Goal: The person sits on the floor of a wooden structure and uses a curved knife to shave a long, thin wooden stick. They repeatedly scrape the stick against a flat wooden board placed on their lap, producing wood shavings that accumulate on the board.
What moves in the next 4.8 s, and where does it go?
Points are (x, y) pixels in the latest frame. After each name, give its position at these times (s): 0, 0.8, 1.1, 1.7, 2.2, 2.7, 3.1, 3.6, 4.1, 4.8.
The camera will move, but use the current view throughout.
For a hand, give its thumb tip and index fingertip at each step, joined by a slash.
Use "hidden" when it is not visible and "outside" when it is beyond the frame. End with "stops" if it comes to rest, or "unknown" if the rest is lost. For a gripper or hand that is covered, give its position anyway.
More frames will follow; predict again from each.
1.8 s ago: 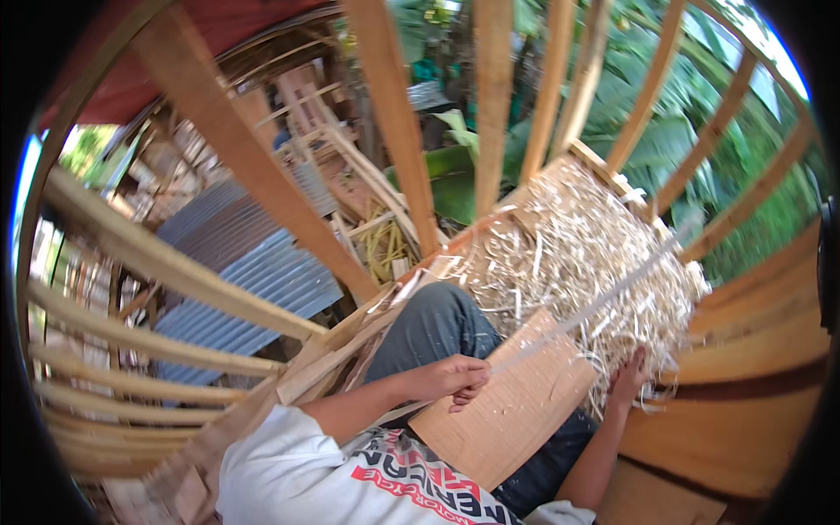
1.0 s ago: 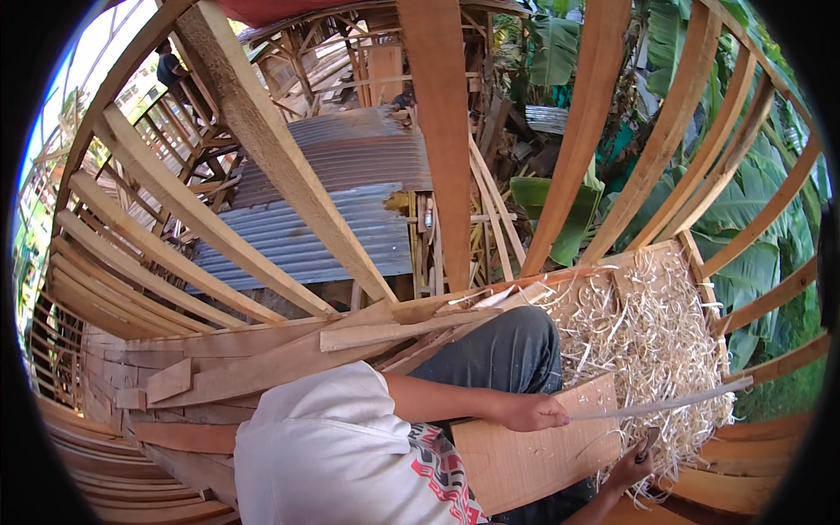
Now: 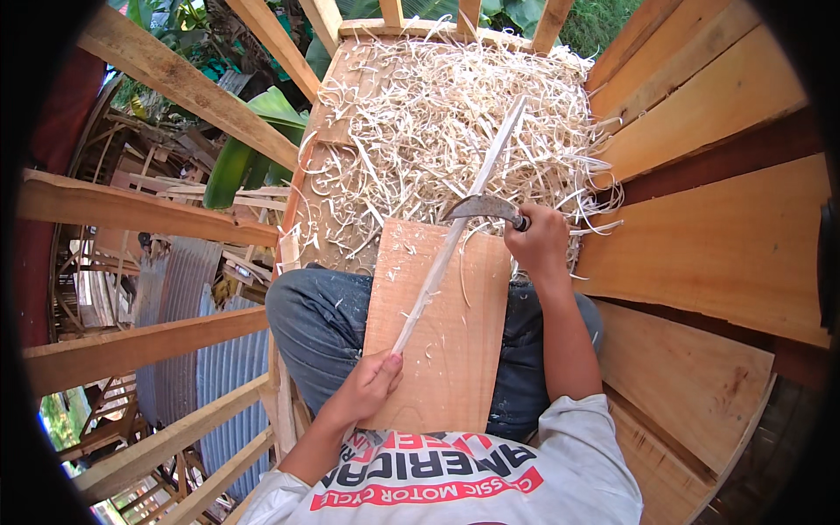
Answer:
long thin wooden stick: (454, 236) (456, 271) (395, 225) (468, 246) (434, 228) (450, 236) (468, 258) (430, 222) (440, 221) (419, 218)
curved knife: (491, 207) (613, 162) (450, 238) (531, 182) (472, 217) (495, 203) (585, 170) (463, 231) (454, 250) (478, 221)
left hand: (398, 354)/(392, 381) (394, 392)/(393, 403) (366, 356)/(369, 376) (404, 373)/(402, 381) (390, 364)/(389, 376) (400, 372)/(397, 391) (399, 384)/(395, 394) (379, 348)/(385, 371) (395, 350)/(396, 375) (379, 334)/(384, 364)
right hand: (509, 221)/(517, 216) (592, 177)/(592, 198) (478, 235)/(491, 247) (539, 206)/(542, 219) (499, 222)/(503, 227) (519, 214)/(523, 217) (572, 184)/(573, 206) (479, 234)/(494, 241) (486, 237)/(494, 245) (494, 228)/(505, 240)

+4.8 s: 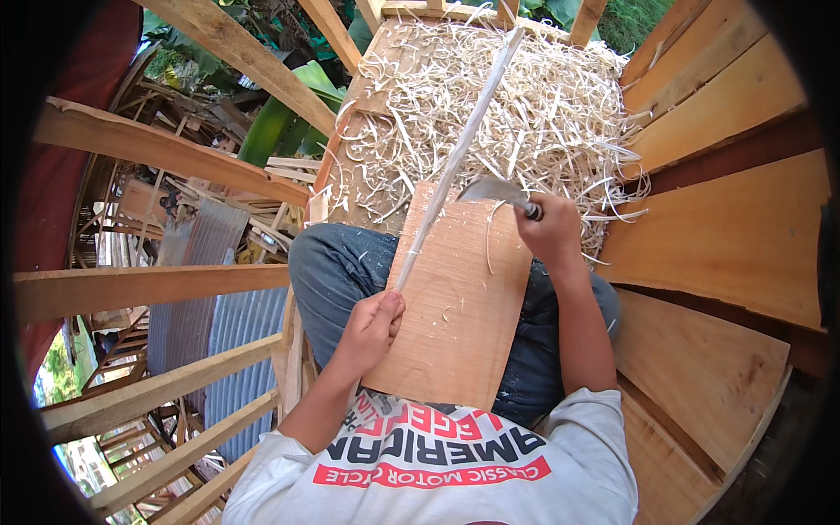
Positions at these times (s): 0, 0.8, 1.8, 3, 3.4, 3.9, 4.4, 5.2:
long thin wooden stick: (446, 180) (483, 180) (470, 176) (467, 171) (483, 179) (425, 159) (471, 174) (494, 180)
curved knife: (504, 192) (487, 219) (476, 225) (473, 209) (503, 195) (510, 185) (475, 218) (574, 155)
left hand: (396, 290)/(397, 322) (427, 298)/(425, 323) (422, 295)/(421, 321) (419, 286)/(418, 307) (430, 296)/(431, 316) (391, 275)/(395, 294) (424, 287)/(424, 303) (427, 301)/(424, 323)
right hand: (519, 199)/(529, 214) (523, 209)/(529, 215) (509, 221)/(516, 223) (475, 225)/(513, 232) (500, 207)/(546, 219) (509, 199)/(534, 219) (474, 230)/(519, 228) (571, 174)/(574, 209)

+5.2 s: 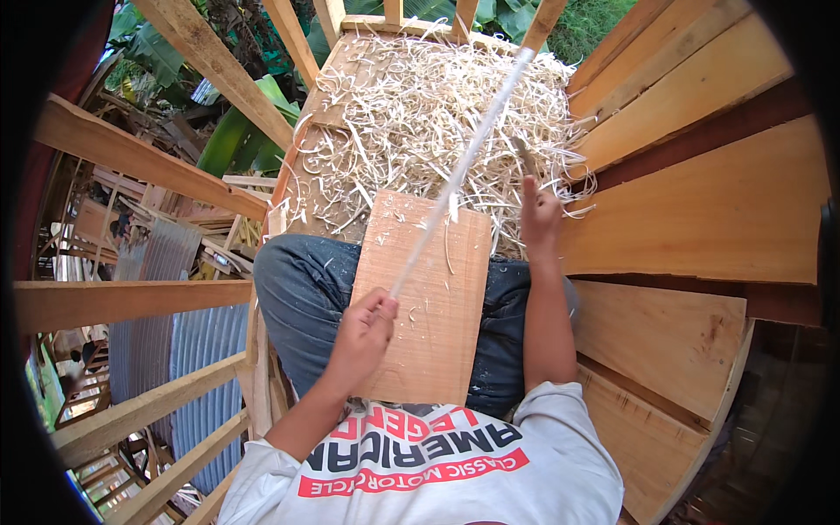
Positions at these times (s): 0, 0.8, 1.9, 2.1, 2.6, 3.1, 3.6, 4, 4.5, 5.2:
long thin wooden stick: (454, 184) (430, 171) (452, 177) (499, 215) (433, 189) (250, 133) (316, 144) (345, 142) (464, 134) (489, 161)
curved knife: (526, 160) (417, 223) (447, 231) (560, 173) (510, 170) (484, 184) (471, 189) (474, 181) (487, 193) (472, 210)
left hand: (395, 301)/(393, 323) (387, 283)/(381, 305) (400, 299)/(397, 312) (421, 319)/(418, 332) (371, 302)/(374, 321) (247, 277)/(259, 299) (289, 259)/(295, 277) (314, 260)/(319, 273) (396, 236)/(390, 263) (427, 249)/(415, 267)
right hand: (524, 177)/(527, 210) (435, 230)/(470, 231) (443, 243)/(485, 232) (541, 180)/(541, 211) (505, 185)/(509, 212) (487, 209)/(500, 220) (473, 215)/(489, 224) (475, 203)/(489, 221) (487, 207)/(498, 224) (470, 223)/(508, 238)

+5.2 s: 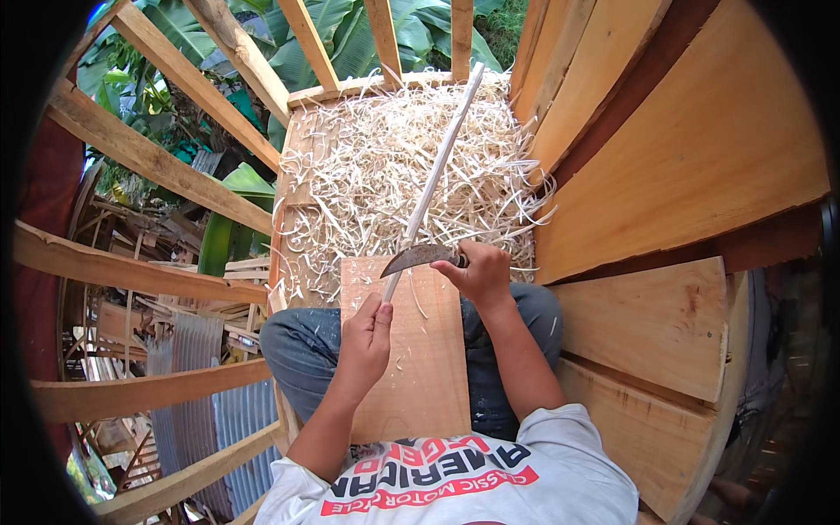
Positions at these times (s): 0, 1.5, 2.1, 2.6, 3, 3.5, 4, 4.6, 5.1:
long thin wooden stick: (421, 207) (422, 222) (368, 236) (405, 231) (448, 256) (371, 253) (390, 252) (397, 256) (387, 255)
curved knife: (428, 253) (428, 251) (437, 226) (421, 256) (515, 169) (429, 239) (408, 303) (502, 179) (402, 306)
left hand: (387, 303)/(384, 321) (401, 328)/(398, 341) (358, 323)/(364, 339) (388, 327)/(390, 341) (401, 355)/(404, 370) (359, 331)/(360, 353) (370, 341)/(376, 361) (369, 349)/(373, 371) (365, 345)/(370, 367)
right hand: (427, 267)/(472, 268) (435, 252)/(477, 256) (436, 244)/(463, 255) (420, 264)/(462, 262) (496, 191)/(506, 225) (449, 272)/(456, 267) (423, 310)/(457, 307) (507, 207)/(527, 234) (416, 310)/(455, 304)

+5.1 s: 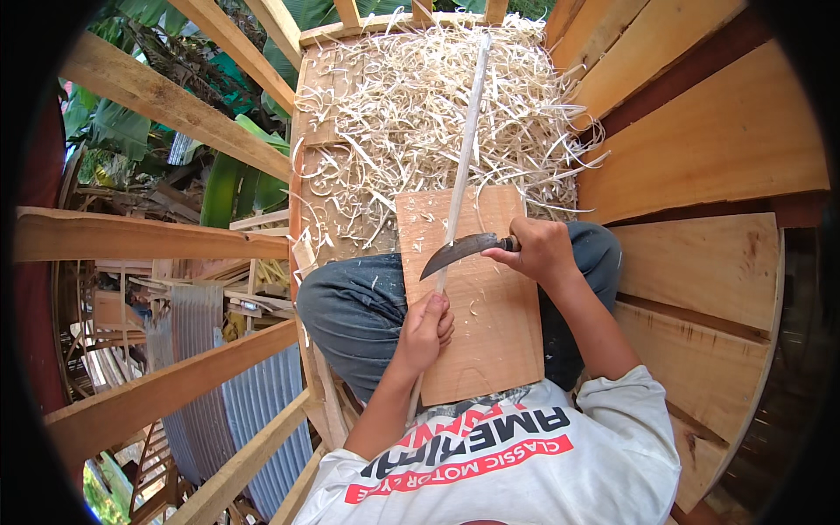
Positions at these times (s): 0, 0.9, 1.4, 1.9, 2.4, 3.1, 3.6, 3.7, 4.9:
long thin wooden stick: (459, 188) (452, 185) (454, 183) (474, 188) (448, 189) (467, 186) (457, 190) (462, 196) (381, 222)
curved knife: (469, 245) (457, 259) (475, 199) (546, 89) (454, 251) (521, 160) (466, 216) (482, 175) (525, 192)
left hand: (437, 291)/(442, 316) (429, 289)/(429, 319) (432, 291)/(436, 318) (437, 300)/(436, 327) (428, 294)/(424, 326) (431, 300)/(426, 331) (435, 298)/(434, 327) (439, 304)/(437, 333) (386, 319)/(398, 341)
right hand: (487, 250)/(526, 242) (478, 269)/(516, 260) (481, 218)/(525, 209) (554, 114)/(570, 147) (471, 262)/(512, 250) (533, 178)/(556, 199) (480, 222)/(522, 219) (508, 166)/(537, 188) (502, 200)/(522, 210)

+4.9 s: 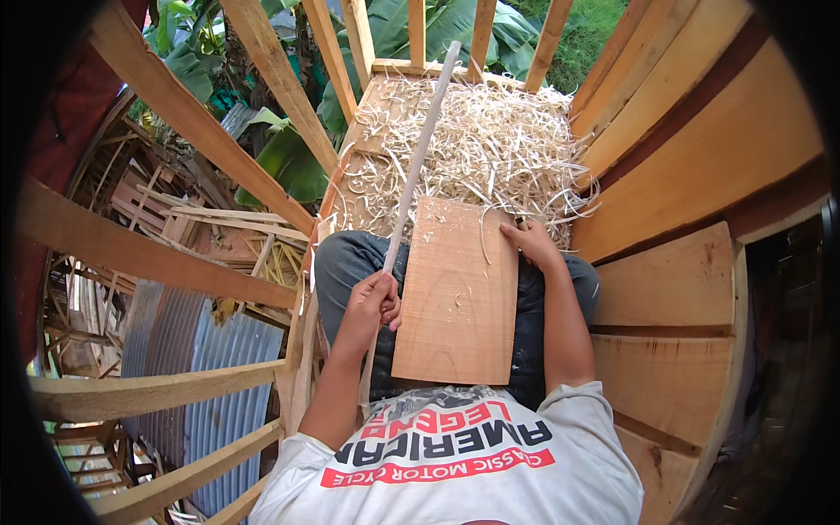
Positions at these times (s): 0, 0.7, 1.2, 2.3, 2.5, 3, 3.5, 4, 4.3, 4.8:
long thin wooden stick: (408, 194) (374, 191) (373, 171) (461, 164) (467, 161) (459, 158) (469, 175) (452, 165) (461, 172) (476, 191)
curved knife: (524, 223) (544, 195) (544, 204) (496, 221) (473, 207) (471, 191) (570, 102) (459, 190) (475, 174) (572, 126)
flat wooden board: (458, 291) (457, 334) (459, 331) (454, 281) stops
left hand: (388, 271)/(391, 297) (358, 265)/(368, 293) (360, 253)/(385, 252) (426, 231)/(419, 258) (426, 232)/(419, 260) (425, 236)/(423, 265) (427, 255)/(424, 281) (419, 238)/(420, 264) (426, 250)/(426, 274) (426, 276)/(423, 301)
right hand: (504, 225)/(519, 239) (523, 252)/(537, 254) (526, 263)/(541, 263) (507, 234)/(528, 252) (488, 219)/(518, 231) (482, 197)/(526, 203) (568, 118)/(575, 153) (472, 199)/(508, 207) (487, 180)/(523, 195) (567, 145)/(570, 180)

